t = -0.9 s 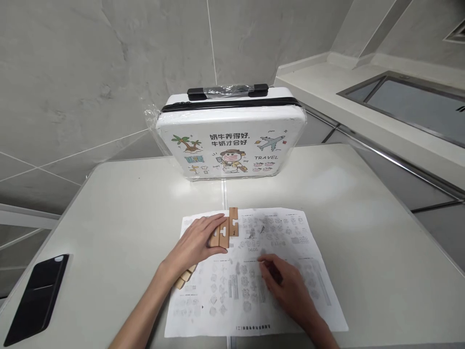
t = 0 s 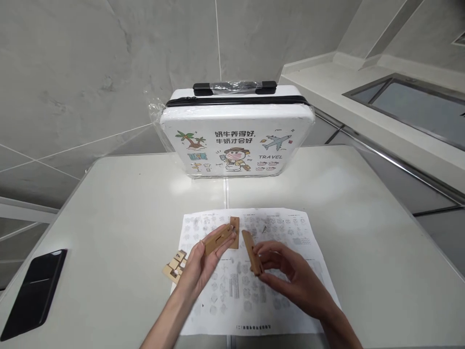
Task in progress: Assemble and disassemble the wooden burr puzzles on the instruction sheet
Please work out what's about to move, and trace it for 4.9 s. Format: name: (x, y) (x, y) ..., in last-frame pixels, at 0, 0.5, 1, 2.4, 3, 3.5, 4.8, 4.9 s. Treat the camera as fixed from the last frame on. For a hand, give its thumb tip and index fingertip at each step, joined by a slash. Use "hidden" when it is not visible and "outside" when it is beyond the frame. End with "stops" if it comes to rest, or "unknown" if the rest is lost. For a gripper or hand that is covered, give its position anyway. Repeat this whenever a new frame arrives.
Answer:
brown wooden slat with closed slot: (218, 239) (226, 251) (224, 251) (231, 259) (238, 271) (237, 272) (223, 246) (219, 245)
brown notched wooden slat: (252, 253) (240, 278) (241, 274) (247, 279) (244, 277) (242, 278) (225, 257) (222, 255)
left hand: (200, 240)/(225, 228) (205, 254)/(236, 241) (204, 257)/(233, 239) (219, 275)/(239, 245) (226, 297)/(244, 252) (228, 301)/(243, 253) (215, 240)/(225, 255) (212, 239)/(220, 252)
right hand: (260, 273)/(258, 259) (255, 296)/(249, 288) (257, 292)/(256, 284) (260, 297)/(258, 285) (256, 295)/(255, 285) (255, 299)/(253, 285) (246, 249)/(244, 228) (241, 250)/(239, 223)

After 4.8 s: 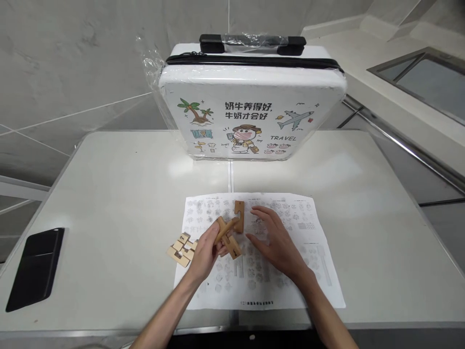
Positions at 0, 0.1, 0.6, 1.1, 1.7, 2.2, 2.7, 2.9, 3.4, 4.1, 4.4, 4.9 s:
brown wooden slat with closed slot: (227, 229) (222, 228) (225, 228) (239, 237) (242, 238) (241, 239) (249, 242) (252, 242) (260, 231) (310, 200) stops
brown notched wooden slat: (230, 240) (225, 239) (228, 239) (240, 249) (238, 245) (239, 250) (245, 253) (249, 253) (259, 229) (308, 198) stops
brown wooden slat with T-shaped notch: (239, 216) (239, 216) (251, 217) (252, 232) (240, 238) (234, 239) (239, 244) (243, 245) (262, 237) (308, 202) stops
left hand: (219, 223)/(228, 238) (216, 222)/(223, 235) (216, 222)/(224, 237) (230, 230)/(231, 245) (228, 233)/(233, 237) (226, 231)/(232, 233) (233, 231)/(236, 234) (237, 230)/(238, 237) (240, 228)/(241, 220) (246, 242)/(248, 237) stops
right hand: (250, 233)/(249, 212) (244, 233)/(244, 206) (245, 230)/(253, 204) (249, 243)/(255, 220) (236, 255)/(243, 229) (229, 257)/(240, 234) (234, 266)/(245, 232) (242, 266)/(249, 230) (264, 242)/(260, 255) (308, 208)/(302, 218) (305, 206)/(302, 215) (307, 210)/(308, 211)

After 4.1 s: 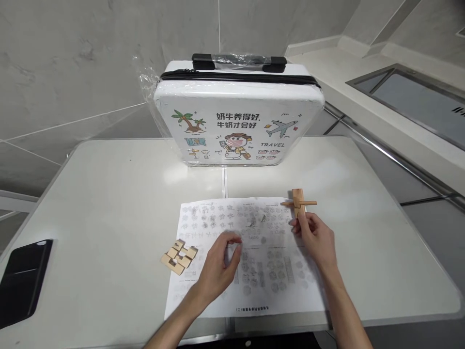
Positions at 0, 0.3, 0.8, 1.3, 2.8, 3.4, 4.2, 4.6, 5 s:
pale wooden burr puzzle blocks: (179, 257) (179, 257) (179, 257) hidden (246, 243) (238, 239) (236, 244) (234, 246) (231, 240)
left hand: (241, 247)/(243, 242) (241, 247)/(243, 242) (240, 248)/(244, 243) (209, 264)/(208, 251) (254, 263)/(251, 224) (241, 260)/(236, 224) (239, 269)/(239, 230) (239, 276)/(238, 235) (238, 263)/(234, 229)
right hand: (299, 211)/(294, 221) (296, 209)/(294, 219) (298, 213)/(300, 214) (283, 252)/(280, 249) (265, 258)/(262, 250) (259, 253)/(259, 246) (242, 252)/(243, 248) (246, 251)/(242, 244) (246, 246)/(248, 237)

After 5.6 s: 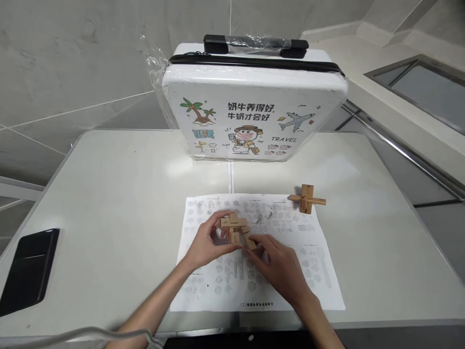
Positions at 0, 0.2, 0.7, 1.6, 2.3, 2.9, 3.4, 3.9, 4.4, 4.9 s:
pale wooden burr puzzle blocks: (235, 231) (237, 232) (240, 243) (239, 243) (257, 229) (282, 196) (286, 195) stops
left hand: (242, 246)/(235, 215) (244, 250)/(237, 216) (247, 262)/(244, 229) (245, 270)/(245, 228) (241, 257)/(242, 214) (236, 241)/(240, 227) (234, 239)/(239, 227) (211, 209)/(204, 223) (217, 210)/(212, 221) (221, 212)/(216, 223)
right hand: (249, 247)/(248, 241) (255, 247)/(249, 235) (254, 249)/(247, 240) (251, 247)/(247, 239) (268, 231)/(266, 248) (286, 196)/(280, 205) (288, 194)/(282, 203) (253, 222)/(256, 231) stops

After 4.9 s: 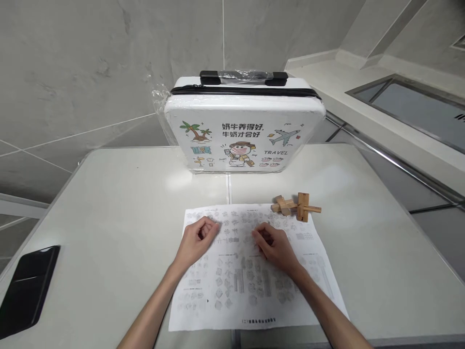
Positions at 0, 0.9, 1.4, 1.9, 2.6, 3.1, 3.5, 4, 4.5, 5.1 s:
brown wooden slat with closed slot: (305, 207) (305, 207) (305, 206) (306, 205) (284, 220) (244, 256) (238, 252) (239, 248) (240, 255) (237, 250)
brown notched wooden slat: (303, 207) (303, 207) (303, 202) (304, 200) (283, 218) (245, 252) (236, 247) (236, 245) (238, 251) (242, 246)
brown wooden slat with T-shaped notch: (302, 208) (302, 208) (301, 207) (302, 205) (283, 226) (246, 245) (243, 243) (243, 242) (241, 249) (239, 241)
left hand: (220, 225)/(216, 235) (221, 224)/(216, 235) (220, 224)/(217, 234) (220, 224)/(216, 234) (223, 231)/(219, 237) (248, 288)/(246, 231) (242, 275)/(237, 226) (247, 272)/(235, 224) (244, 284)/(242, 230) (241, 274)/(237, 223)
right hand: (252, 233)/(256, 242) (266, 223)/(270, 235) (305, 207)/(302, 227) (303, 206)/(300, 213) (267, 227)/(263, 237) (243, 261)/(250, 270) (255, 243)/(261, 258) (252, 238)/(258, 253) (252, 250)/(262, 262) (253, 243)/(261, 258)

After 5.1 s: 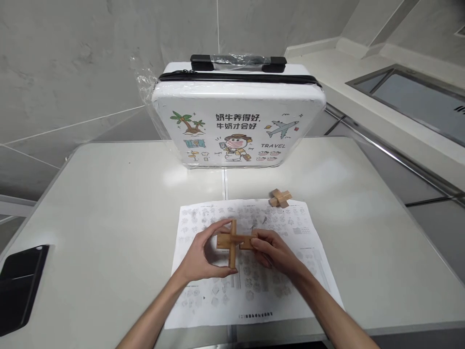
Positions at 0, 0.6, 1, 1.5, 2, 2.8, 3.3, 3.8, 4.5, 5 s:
brown wooden slat with closed slot: (232, 246) (242, 219) (244, 217) (239, 224) (233, 242) (224, 255) (205, 237) (204, 236) (200, 222) (196, 222)
brown notched wooden slat: (238, 242) (246, 222) (248, 218) (243, 225) (238, 241) (243, 251) (237, 253) (220, 246) (205, 229) (204, 227)
brown wooden slat with T-shaped notch: (233, 238) (231, 241) (201, 213) (195, 211) (191, 217) stops
left hand: (236, 271)/(232, 219) (229, 244)/(231, 239) (198, 216)/(199, 212) (192, 214)/(192, 213) (230, 263)/(222, 214) (229, 279)/(228, 228) (206, 253)/(212, 218) (202, 248)/(221, 222) (210, 233)/(207, 206) (233, 239)/(233, 242)
right hand: (249, 239)/(257, 254) (257, 224)/(261, 240) (259, 222)/(263, 236) (255, 228)/(262, 242) (250, 241)/(259, 254) (254, 247)/(269, 261) (248, 253)/(264, 264) (227, 239)/(243, 248) (232, 229)/(237, 235) (259, 218)/(259, 231)

